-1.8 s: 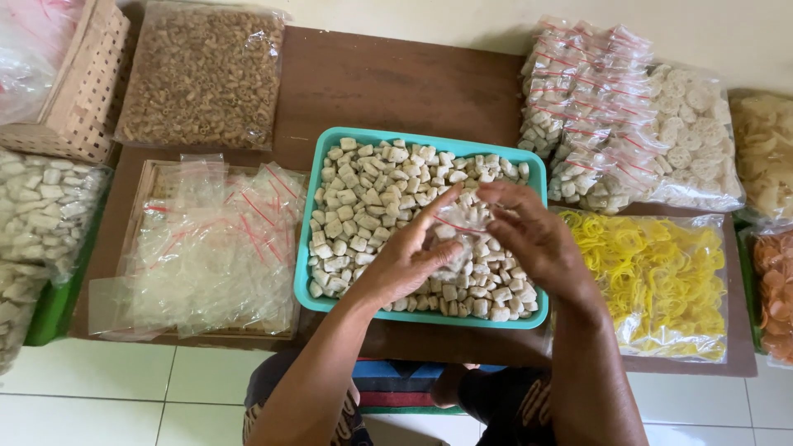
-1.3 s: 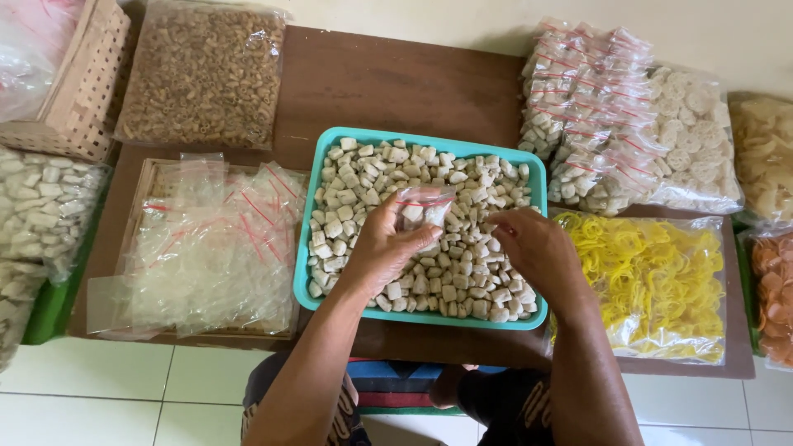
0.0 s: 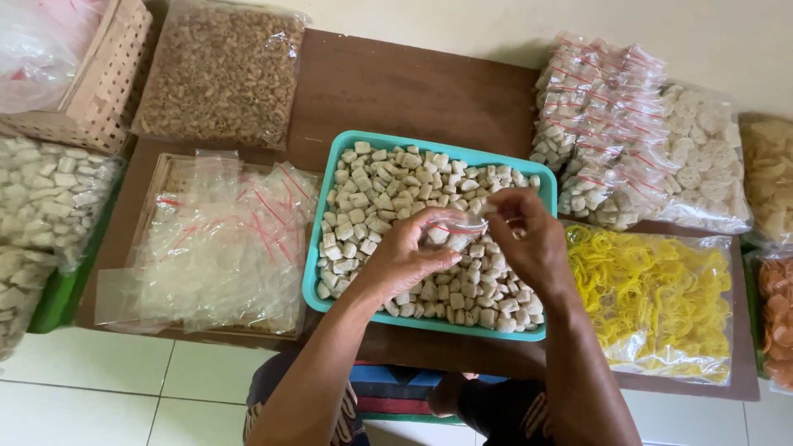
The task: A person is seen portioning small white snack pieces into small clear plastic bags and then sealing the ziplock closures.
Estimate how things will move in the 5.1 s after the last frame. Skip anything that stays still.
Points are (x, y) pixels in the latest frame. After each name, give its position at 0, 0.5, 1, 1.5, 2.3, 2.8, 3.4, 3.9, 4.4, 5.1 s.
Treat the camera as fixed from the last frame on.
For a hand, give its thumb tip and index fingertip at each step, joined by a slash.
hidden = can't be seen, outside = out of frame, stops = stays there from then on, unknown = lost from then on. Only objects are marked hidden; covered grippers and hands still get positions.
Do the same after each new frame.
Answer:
small clear ziplock bag of white snacks: (452, 233) (453, 244) (452, 246) (455, 254) (456, 259) (590, 149) (580, 150) hidden hidden hidden
left hand: (456, 261)/(458, 217) (463, 275)/(467, 235) (466, 271)/(469, 234) (469, 241)/(474, 227) (464, 239)/(465, 231) (456, 229)/(459, 210) (452, 234)/(461, 218) (446, 225)/(453, 215) (249, 223)/(260, 213) (258, 245)/(209, 224)
right hand: (491, 221)/(493, 201) (477, 236)/(468, 232) (470, 245)/(462, 231) (477, 248)/(476, 239) (471, 252)/(470, 236) (599, 143)/(600, 139) (573, 154)/(574, 149) (543, 187)/(537, 188) (510, 231)/(505, 225) (500, 241)/(494, 233)

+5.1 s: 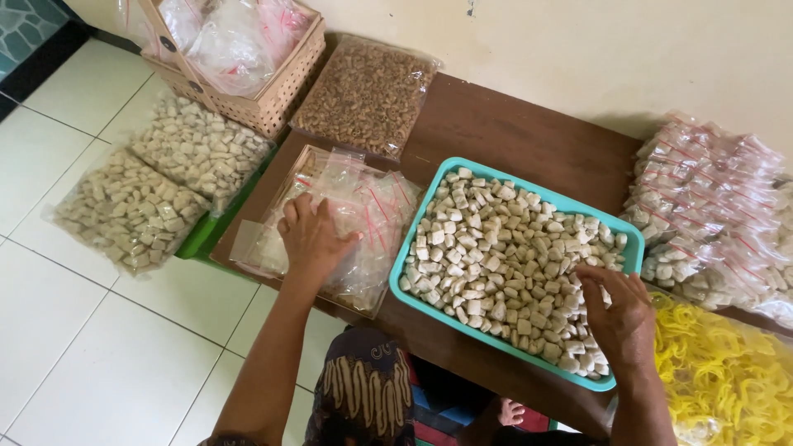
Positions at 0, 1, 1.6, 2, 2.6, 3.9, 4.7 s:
small clear ziplock bag: hidden (338, 181) (554, 258) (536, 247) (529, 264) (567, 274) (546, 235)
left hand: (359, 233)/(326, 206) (331, 194)/(328, 190) (557, 267)/(552, 247) (541, 250)/(528, 248) (537, 258)/(527, 258) (546, 277)/(553, 279) (514, 238)/(536, 238)
right hand: (582, 281)/(578, 273) (579, 280)/(573, 265) (564, 264)/(563, 258) (566, 259)/(580, 234) (531, 287)/(537, 275) (585, 267)/(570, 260) (557, 282)/(549, 262)

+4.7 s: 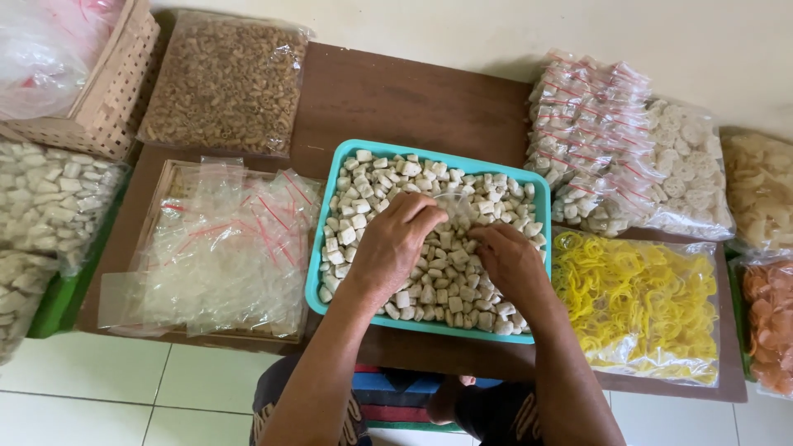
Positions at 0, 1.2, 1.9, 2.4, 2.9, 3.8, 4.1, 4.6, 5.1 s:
small clear ziplock bag: (454, 211) (460, 213) (466, 226) (461, 218) (473, 226) (474, 225) (476, 227) (462, 219) (477, 228)
left hand: (423, 220)/(444, 216) (433, 222)/(446, 223) (450, 234)/(462, 236) (438, 226)/(453, 228) (448, 235)/(461, 237) (446, 235)/(462, 235) (446, 235)/(459, 234) (443, 229)/(454, 226) (450, 239)/(462, 238)
right hand: (477, 250)/(466, 231) (481, 230)/(472, 214) (482, 227)/(462, 211) (485, 258)/(469, 233) (494, 220)/(495, 209) (496, 220)/(504, 209) (505, 229)/(494, 214) (475, 269)/(468, 254) (496, 227)/(491, 211)

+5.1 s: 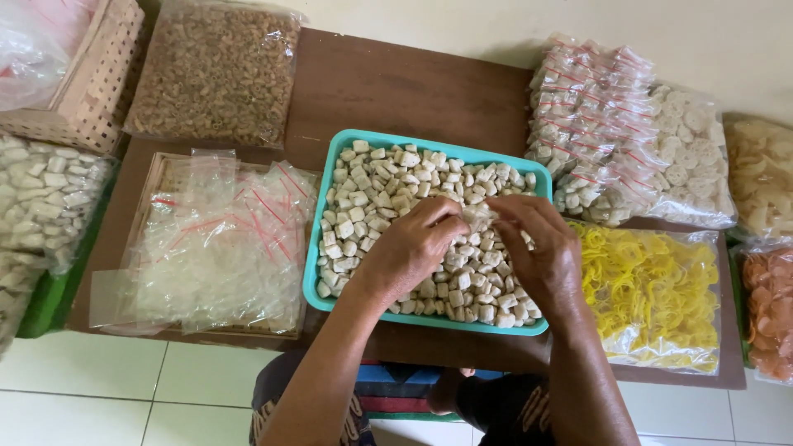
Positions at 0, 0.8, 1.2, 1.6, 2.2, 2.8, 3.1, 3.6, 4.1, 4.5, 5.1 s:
small clear ziplock bag: (477, 221) (461, 212) (468, 215) (470, 217) (474, 219) (471, 223) (468, 225) (460, 236) (457, 241) stops
right hand: (497, 219)/(491, 202) (464, 262)/(461, 243) (493, 222)/(498, 207) (546, 212)/(545, 192) (510, 233)/(502, 213) (487, 226)/(476, 208) (492, 223)/(474, 216) (474, 240)/(463, 212) (477, 238)/(467, 211) (478, 238)/(466, 228) (478, 240)/(469, 231)

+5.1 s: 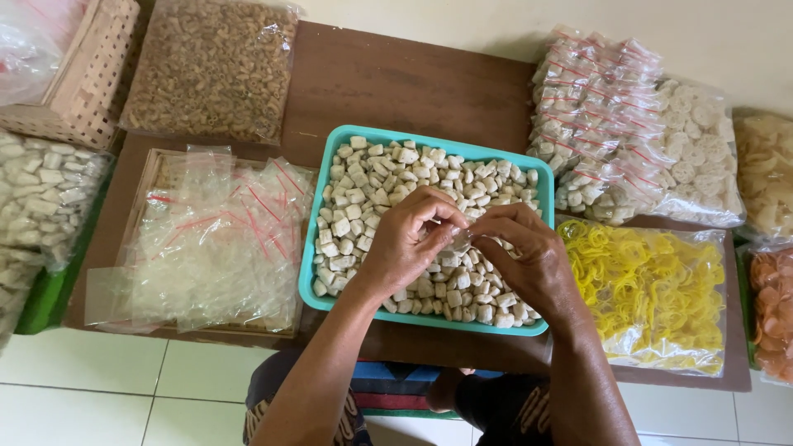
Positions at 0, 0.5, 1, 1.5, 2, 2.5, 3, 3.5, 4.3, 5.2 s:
small clear ziplock bag: (456, 243) (464, 228) (464, 231) (460, 240) (458, 251) (461, 247) (459, 245) (456, 252) (452, 247) (458, 239)
left hand: (455, 226)/(462, 223) (468, 258)/(465, 229) (475, 261)/(473, 238) (465, 246)/(465, 226) (457, 211)/(480, 220) (464, 265)/(461, 243) (450, 256)/(453, 239) (454, 230)/(462, 228) (454, 223)/(471, 224) (456, 244)/(460, 224)
right hand: (476, 239)/(467, 230) (497, 221)/(492, 214) (490, 237)/(486, 227) (486, 244)/(482, 236) (491, 245)/(480, 228) (483, 249)/(475, 228) (486, 243)/(475, 226) (482, 243)/(472, 230) (480, 253)/(472, 246) (523, 213)/(516, 195)

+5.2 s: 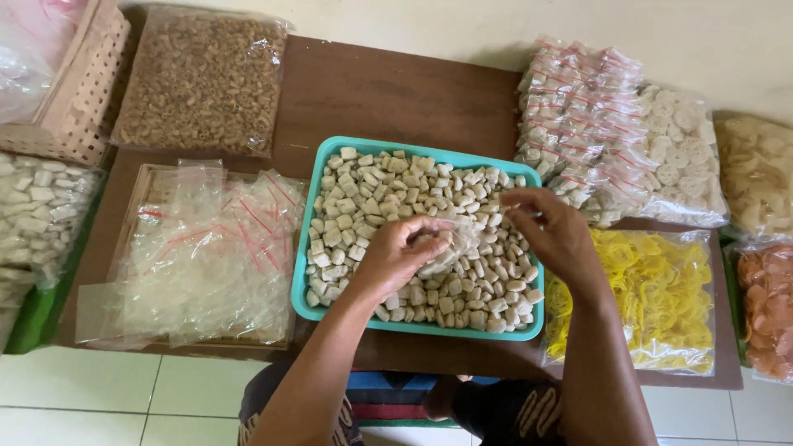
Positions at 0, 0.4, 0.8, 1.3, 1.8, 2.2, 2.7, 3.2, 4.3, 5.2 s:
small clear ziplock bag: (449, 244) (444, 239) (445, 244) (452, 245) (445, 248) (443, 252) (441, 255) (413, 222) (426, 230) (442, 253)
left hand: (446, 249)/(450, 230) (447, 250)/(446, 226) (446, 255)/(448, 230) (453, 260)/(450, 233) (458, 263)/(452, 235) (458, 268)/(456, 239) (460, 266)/(457, 236) (405, 195)/(416, 183) (424, 231)/(431, 203) (448, 254)/(459, 227)
right hand: (511, 217)/(504, 200) (490, 191)/(485, 174) (484, 201)/(486, 182) (479, 228)/(493, 203) (466, 246)/(458, 230) (462, 250)/(455, 234) (461, 248)/(448, 234) (493, 241)/(482, 233) (470, 252)/(462, 242) (465, 242)/(453, 238)

